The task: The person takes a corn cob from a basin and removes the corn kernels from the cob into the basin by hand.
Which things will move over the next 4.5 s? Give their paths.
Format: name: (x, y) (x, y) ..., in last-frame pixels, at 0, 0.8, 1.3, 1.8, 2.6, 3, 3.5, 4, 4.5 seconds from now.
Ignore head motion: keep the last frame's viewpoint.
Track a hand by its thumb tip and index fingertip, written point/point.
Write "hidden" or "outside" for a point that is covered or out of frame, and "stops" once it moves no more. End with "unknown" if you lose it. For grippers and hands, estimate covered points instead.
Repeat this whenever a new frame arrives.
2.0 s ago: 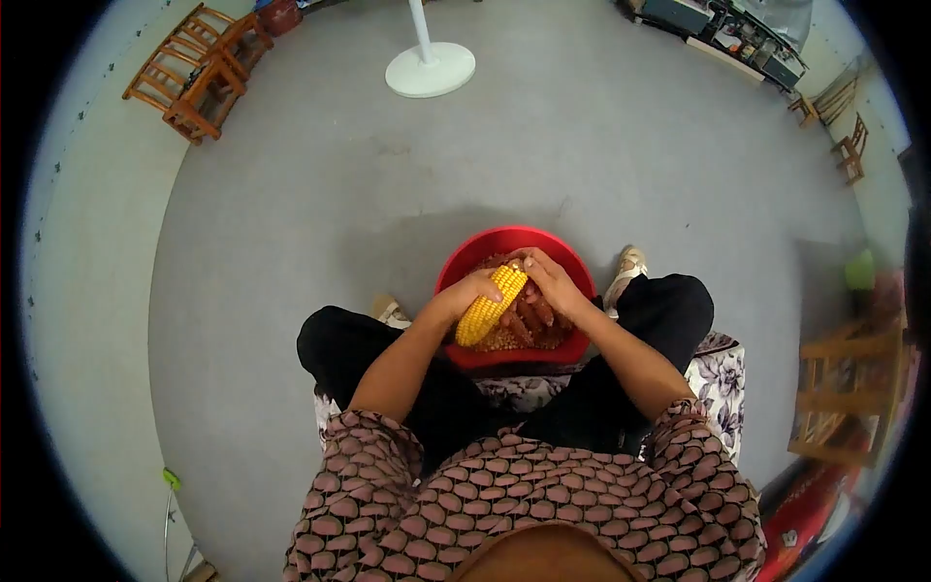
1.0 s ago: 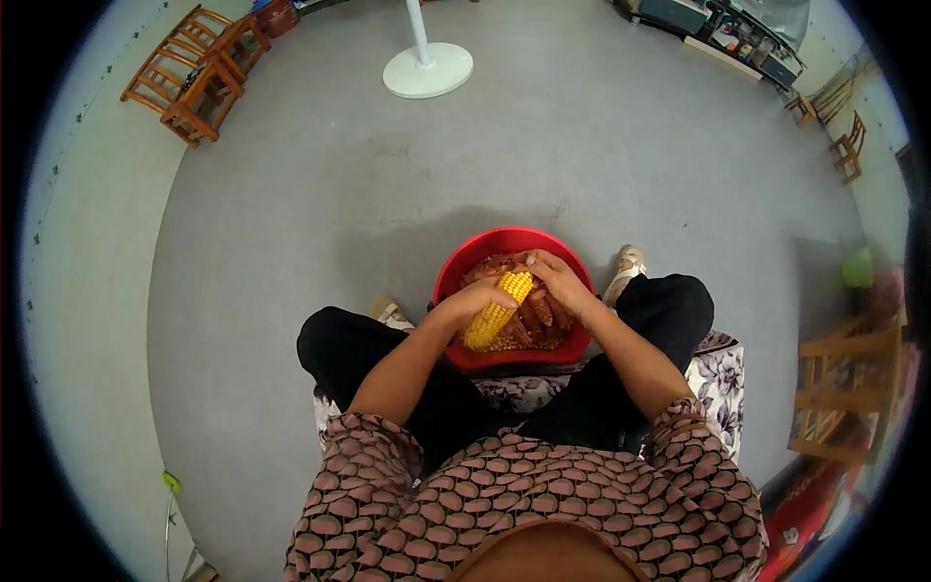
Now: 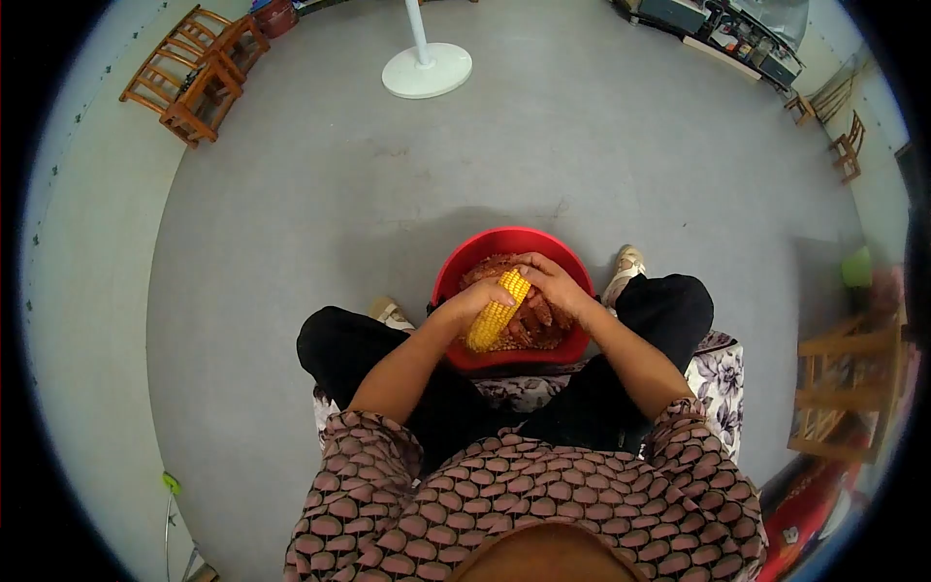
left hand: (510, 302)/(525, 297) (512, 305)/(527, 298) (519, 307)/(526, 297) (519, 314)/(521, 304) (513, 305)/(530, 300) (513, 302)/(526, 299) (514, 303)/(527, 299) (523, 298)/(531, 292) (528, 315)/(531, 302)

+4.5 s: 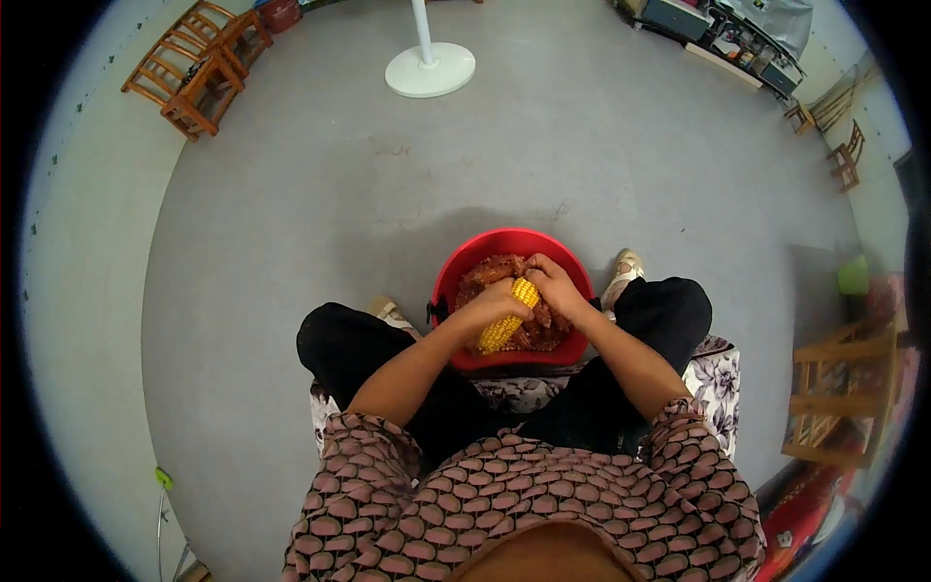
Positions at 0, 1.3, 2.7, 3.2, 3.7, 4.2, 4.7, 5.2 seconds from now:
left hand: (529, 316)/(533, 303) (524, 311)/(534, 299) (522, 309)/(533, 300) (514, 297)/(531, 295) (522, 303)/(536, 298) (508, 295)/(529, 301) stops
right hand: (527, 272)/(523, 271) (531, 268)/(521, 268) (535, 264)/(529, 268) (528, 264)/(519, 266) (534, 262)/(526, 263) (531, 264)/(519, 260) (538, 256)/(520, 253) (528, 262)/(518, 260)

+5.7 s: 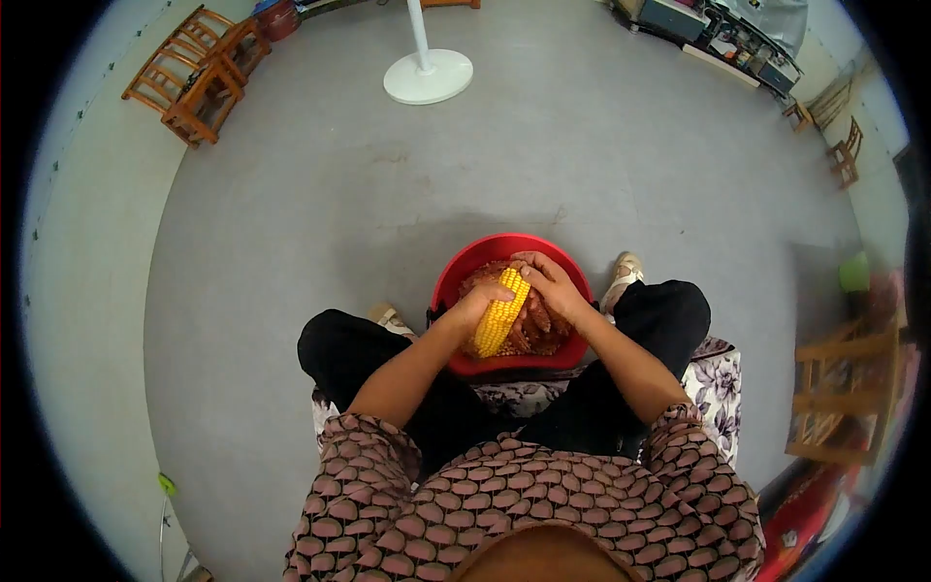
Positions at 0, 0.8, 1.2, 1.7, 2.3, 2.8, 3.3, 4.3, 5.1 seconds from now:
left hand: (511, 294)/(530, 296) (513, 299)/(529, 295) (513, 298)/(528, 289) (520, 305)/(526, 288) (522, 306)/(520, 283) (523, 304)/(515, 279) (522, 312)/(503, 283) stops

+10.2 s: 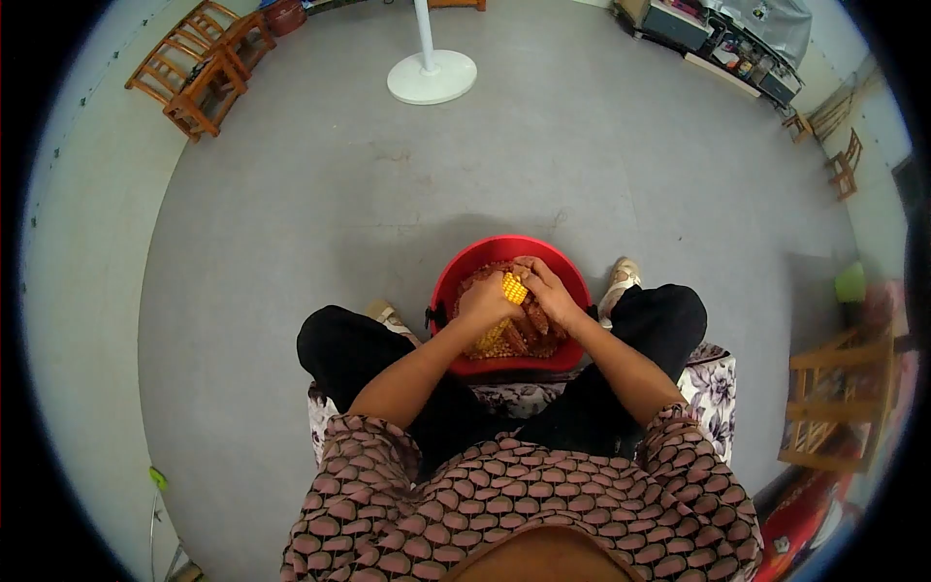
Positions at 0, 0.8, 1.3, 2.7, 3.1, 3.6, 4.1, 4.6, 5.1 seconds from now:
left hand: (519, 313)/(504, 283) (518, 317)/(506, 293) (518, 319)/(508, 292) (525, 308)/(516, 280) (524, 314)/(510, 287) (523, 308)/(527, 282) (520, 311)/(518, 281) (520, 317)/(510, 286) (523, 309)/(517, 280)

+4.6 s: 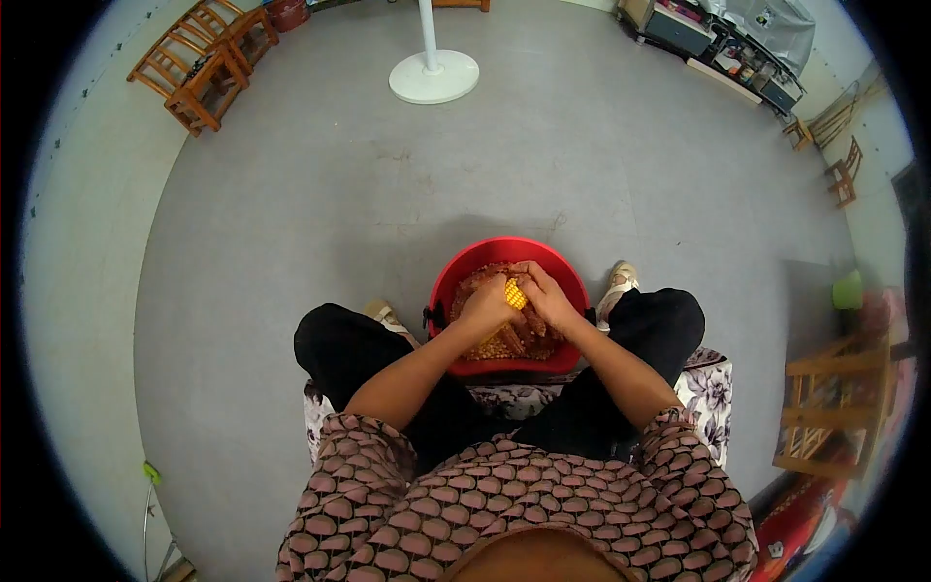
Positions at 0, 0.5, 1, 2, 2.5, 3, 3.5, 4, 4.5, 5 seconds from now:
left hand: (519, 318)/(509, 288) (522, 311)/(516, 281) (521, 315)/(513, 288) (524, 310)/(523, 282) (527, 316)/(521, 290) (524, 308)/(526, 287) (523, 318)/(521, 296) (522, 305)/(527, 293) (527, 318)/(530, 299) (520, 299)/(524, 290)

